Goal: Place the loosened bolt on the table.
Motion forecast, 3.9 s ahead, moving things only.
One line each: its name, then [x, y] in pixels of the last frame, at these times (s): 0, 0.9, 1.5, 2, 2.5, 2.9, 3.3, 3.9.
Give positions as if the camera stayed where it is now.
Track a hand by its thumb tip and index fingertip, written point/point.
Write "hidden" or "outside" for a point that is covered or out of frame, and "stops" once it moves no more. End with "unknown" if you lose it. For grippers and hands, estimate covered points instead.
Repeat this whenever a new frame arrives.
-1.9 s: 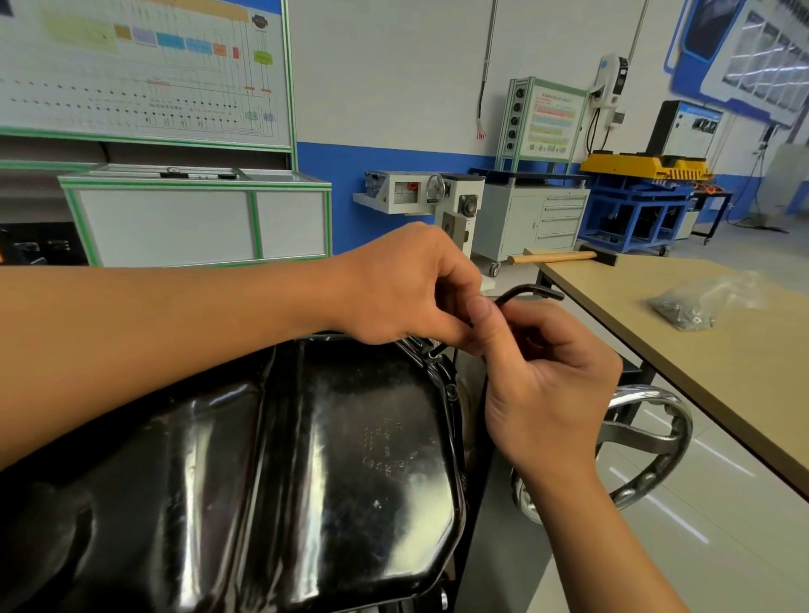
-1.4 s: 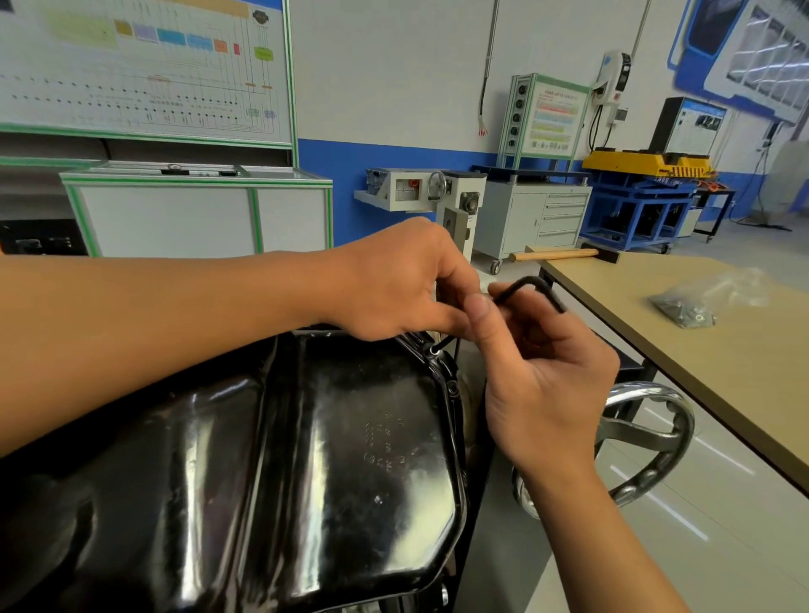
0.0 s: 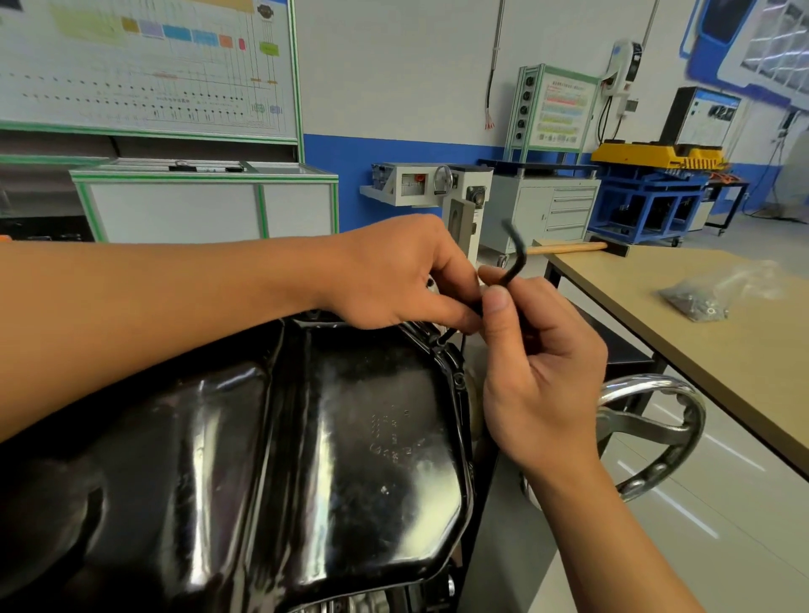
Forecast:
left hand: [486, 323]/[497, 326] [485, 332]/[469, 322] [487, 322]/[476, 310] [479, 321]/[477, 326] [483, 325]/[483, 326] [479, 321]/[492, 327] [483, 331]/[499, 325] [490, 333]/[495, 318]
right hand: [486, 291]/[474, 272] [484, 288]/[485, 292] [485, 285]/[488, 289] [485, 287]/[492, 288] [488, 286]/[486, 290] [486, 286]/[485, 285] stops

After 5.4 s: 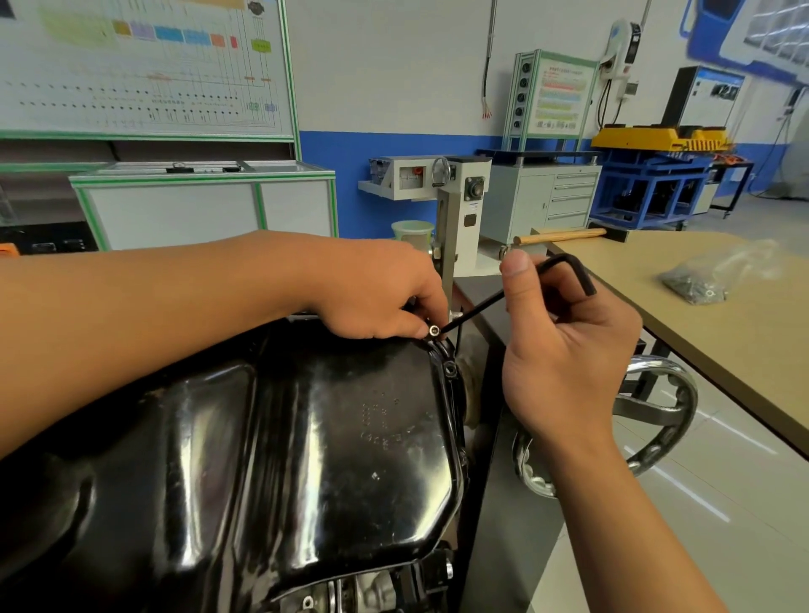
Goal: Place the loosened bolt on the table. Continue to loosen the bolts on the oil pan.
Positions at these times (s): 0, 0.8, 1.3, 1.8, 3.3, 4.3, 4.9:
black L-shaped hex key: [498, 297] [494, 300] outside outside outside outside outside
small metal bolt: [434, 331] [438, 328] [697, 283] outside hidden hidden hidden
left hand: [429, 328]/[446, 330] [459, 337]/[428, 325] [649, 278]/[682, 282] outside outside outside outside
right hand: [513, 258]/[498, 295] [511, 260]/[493, 286] outside outside outside outside outside

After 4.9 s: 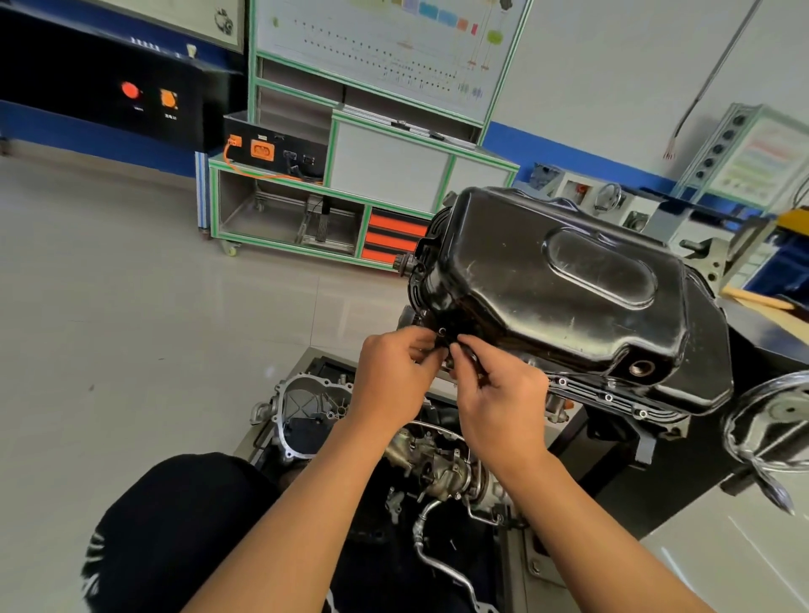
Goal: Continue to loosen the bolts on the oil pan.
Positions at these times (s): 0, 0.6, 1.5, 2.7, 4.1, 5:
black L-shaped hex key: [465, 351] [470, 355] [463, 362] [448, 333] [432, 324] [423, 336]
left hand: [444, 347]/[444, 338] [452, 331]/[464, 349] [453, 346]/[465, 353] [440, 339]/[466, 343] [426, 328]/[437, 316] [425, 335]/[434, 333]
right hand: [459, 349]/[457, 333] [460, 347]/[458, 334] [456, 353]/[464, 383] [435, 351]/[457, 346] [436, 336]/[445, 325] [438, 338]/[444, 327]

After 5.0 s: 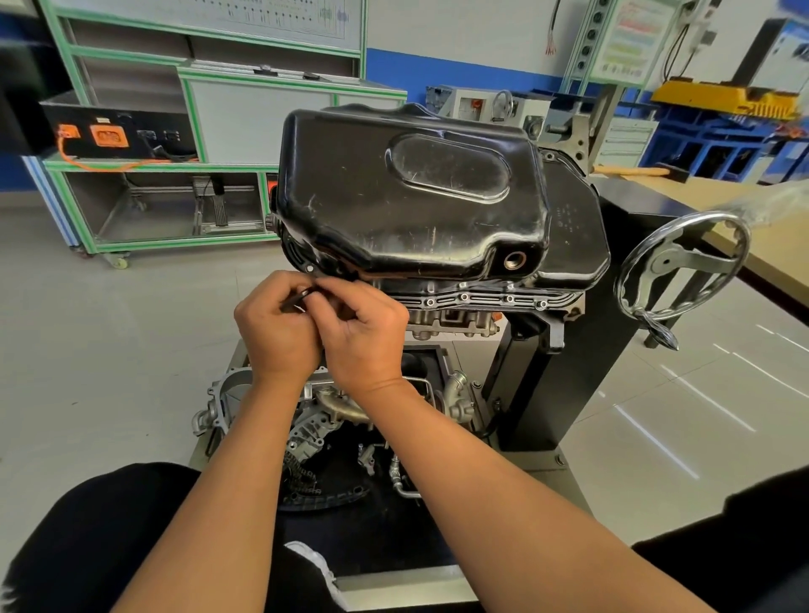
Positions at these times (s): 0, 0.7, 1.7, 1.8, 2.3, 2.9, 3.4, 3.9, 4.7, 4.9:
left hand: [310, 292]/[317, 286] [306, 291]/[317, 288] [305, 294]/[321, 296] [304, 291]/[316, 297] [306, 289]/[318, 296] [307, 289]/[320, 294] [313, 296]/[331, 281] [322, 299]/[331, 272] [305, 287]/[316, 290] [310, 292]/[323, 271]

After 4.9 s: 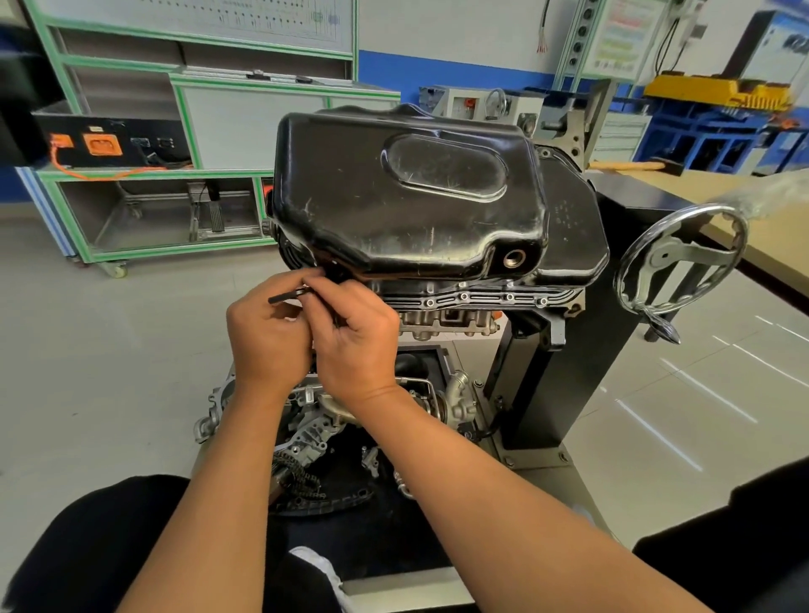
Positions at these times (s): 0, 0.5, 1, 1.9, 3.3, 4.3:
black L-shaped hex key: [298, 292] [303, 281] [305, 283] [299, 290] [335, 318] [371, 323]
left hand: [308, 295]/[321, 274] [316, 292]/[327, 292] [307, 292]/[322, 291] [306, 289]/[318, 279] [334, 289]/[338, 292] [334, 287]/[335, 288]
right hand: [317, 294]/[315, 277] [314, 289]/[312, 274] [310, 289]/[308, 279] [311, 292]/[307, 275] [326, 306]/[324, 292] [351, 308]/[351, 291]

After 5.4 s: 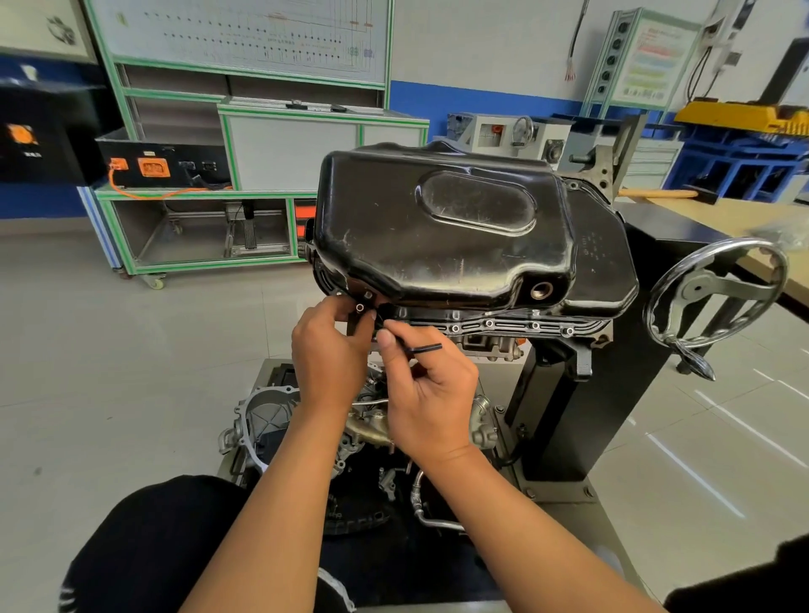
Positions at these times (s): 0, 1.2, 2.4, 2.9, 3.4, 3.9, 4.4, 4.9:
black L-shaped hex key: [408, 350] [384, 336] [364, 337] [333, 332] [346, 324] [331, 311] [379, 323] [586, 363]
small metal bolt: [360, 307] [360, 307] hidden hidden hidden hidden hidden [480, 335]
left hand: [366, 309]/[359, 306] [358, 315]/[366, 301] [354, 314]/[360, 311] [356, 312]/[360, 302] [340, 313]/[349, 308] [340, 316]/[360, 318] [363, 321]/[372, 309] [468, 331]/[463, 320]
right hand: [389, 335]/[388, 321] [374, 328]/[368, 314] [354, 325]/[353, 312] [350, 328]/[347, 313] [350, 322]/[348, 305] [354, 316]/[351, 300] [376, 325]/[374, 319] [583, 338]/[572, 351]

